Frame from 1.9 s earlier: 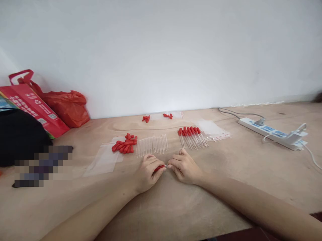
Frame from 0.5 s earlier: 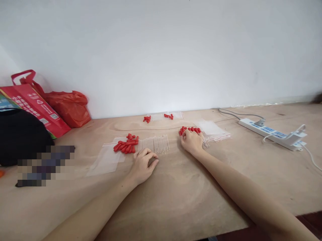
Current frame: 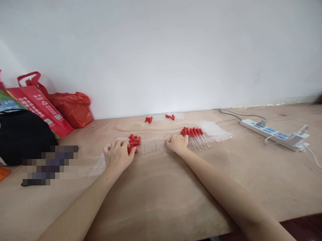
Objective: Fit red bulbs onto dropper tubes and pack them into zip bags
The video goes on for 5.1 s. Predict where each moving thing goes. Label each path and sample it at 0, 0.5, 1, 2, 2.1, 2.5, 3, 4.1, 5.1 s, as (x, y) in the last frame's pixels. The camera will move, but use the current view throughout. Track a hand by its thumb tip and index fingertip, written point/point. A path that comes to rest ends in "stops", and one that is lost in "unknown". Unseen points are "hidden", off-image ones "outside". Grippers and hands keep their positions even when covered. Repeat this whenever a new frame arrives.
red rubber bulb: hidden (145, 148) (160, 163) (163, 163) (164, 164) (165, 167) (166, 166) hidden hidden
clear dropper tube: hidden (167, 139) (177, 149) (172, 163) (172, 163) (173, 167) (173, 166) hidden hidden
left hand: (134, 147)/(129, 149) (143, 151)/(141, 152) (161, 164)/(163, 162) (165, 163)/(166, 165) (165, 164)/(167, 166) (167, 167)/(168, 170) (168, 166)/(169, 168) (164, 166)/(158, 169) (135, 147)/(133, 149)
right hand: (167, 140)/(172, 143) (168, 138)/(171, 143) (183, 153)/(177, 150) (175, 163)/(171, 164) (175, 164)/(171, 165) (175, 166)/(173, 168) (173, 165)/(172, 167) (181, 141)/(181, 142) (166, 139)/(170, 141)

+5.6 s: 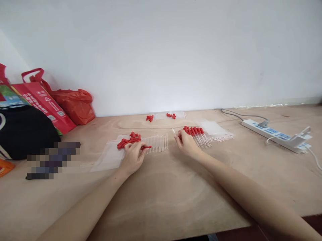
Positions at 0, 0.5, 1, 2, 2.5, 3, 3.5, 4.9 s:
red rubber bulb: (147, 147) (163, 156) (162, 158) (163, 165) (162, 158) (180, 133) hidden hidden
clear dropper tube: (176, 135) (172, 156) (171, 158) (172, 165) (171, 158) (183, 142) hidden hidden
left hand: (147, 148)/(147, 148) (161, 157)/(165, 157) (164, 159)/(166, 161) (167, 166)/(167, 168) (164, 159)/(164, 160) (160, 160)/(158, 161) (158, 159)/(157, 161) (127, 141)/(126, 142)
right hand: (176, 138)/(176, 139) (176, 158)/(172, 158) (174, 160)/(170, 159) (172, 164)/(173, 167) (174, 160)/(174, 161) (187, 137)/(187, 135) (184, 137)/(183, 138) (173, 139)/(173, 141)

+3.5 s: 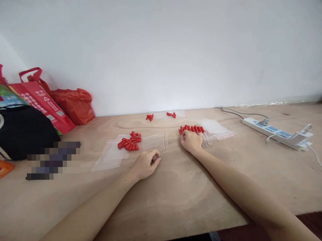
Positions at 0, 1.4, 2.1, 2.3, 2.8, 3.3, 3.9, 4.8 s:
red rubber bulb: hidden (121, 141) (164, 159) (163, 156) (165, 157) (166, 161) (165, 162) hidden
clear dropper tube: hidden (171, 134) (175, 152) (175, 153) (173, 156) (173, 160) (173, 162) hidden
left hand: (159, 158)/(158, 160) (128, 140)/(126, 141) (165, 159)/(167, 160) (164, 157)/(165, 157) (165, 158)/(168, 158) (167, 161)/(168, 164) (168, 163)/(168, 164) (163, 161)/(163, 159)
right hand: (184, 136)/(184, 137) (173, 138)/(174, 140) (180, 155)/(175, 154) (180, 155)/(176, 155) (178, 158)/(174, 158) (177, 160)/(175, 162) (173, 161)/(173, 164) (192, 132)/(191, 130)

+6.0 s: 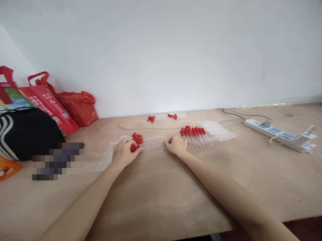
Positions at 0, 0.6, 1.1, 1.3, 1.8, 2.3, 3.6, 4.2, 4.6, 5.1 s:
red rubber bulb: hidden (147, 144) (164, 162) (167, 159) (168, 157) (167, 161) (168, 153) (178, 132) stops
clear dropper tube: (167, 143) (169, 138) (180, 151) (177, 155) (176, 157) (175, 160) (178, 156) hidden hidden hidden
left hand: (140, 148)/(135, 148) (147, 147)/(146, 147) (165, 167)/(167, 160) (167, 160)/(168, 161) (167, 158)/(169, 159) (169, 162)/(170, 164) (165, 160)/(165, 155) (164, 162)/(161, 163) (157, 156)/(154, 157) (142, 145)/(136, 150)
right hand: (165, 141)/(169, 145) (171, 138)/(171, 142) (185, 154)/(180, 152) (181, 156)/(177, 157) (180, 158)/(175, 157) (179, 161)/(174, 160) (180, 157)/(177, 156) (181, 137)/(180, 136) (172, 138)/(174, 140) (165, 140)/(167, 142)

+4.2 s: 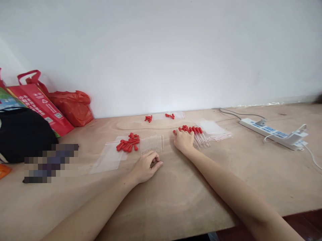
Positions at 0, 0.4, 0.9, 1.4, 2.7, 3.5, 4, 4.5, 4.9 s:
red rubber bulb: hidden hidden hidden (150, 153) (163, 161) (163, 163) (163, 164) (156, 158) (158, 162)
clear dropper tube: hidden hidden (161, 140) (169, 137) (171, 160) (171, 162) (171, 162) (169, 156) (169, 160)
left hand: (161, 163)/(158, 163) (154, 156)/(151, 158) (139, 146)/(133, 150) (150, 155)/(148, 156) (164, 161)/(166, 163) (166, 164)/(165, 166) (165, 164)/(166, 166) (161, 160)/(161, 159) (161, 162)/(163, 161)
right hand: (178, 136)/(177, 136) (169, 138)/(171, 140) (162, 140)/(164, 142) (171, 140)/(170, 140) (175, 160)/(170, 159) (173, 161)/(174, 164) (170, 162)/(171, 166) (175, 156)/(173, 157) (174, 159)/(176, 163)

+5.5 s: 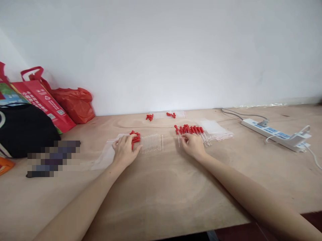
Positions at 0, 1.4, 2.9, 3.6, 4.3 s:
red rubber bulb: hidden (131, 144) (164, 158) (164, 164) (174, 136)
clear dropper tube: hidden (166, 136) (172, 158) (173, 163) (179, 144)
left hand: (140, 145)/(137, 136) (133, 146)/(130, 148) (166, 159)/(167, 161) (168, 164)/(168, 166) (155, 149)/(154, 142)
right hand: (182, 138)/(181, 139) (168, 139)/(170, 140) (175, 159)/(171, 159) (175, 162)/(174, 166) (179, 145)/(176, 140)

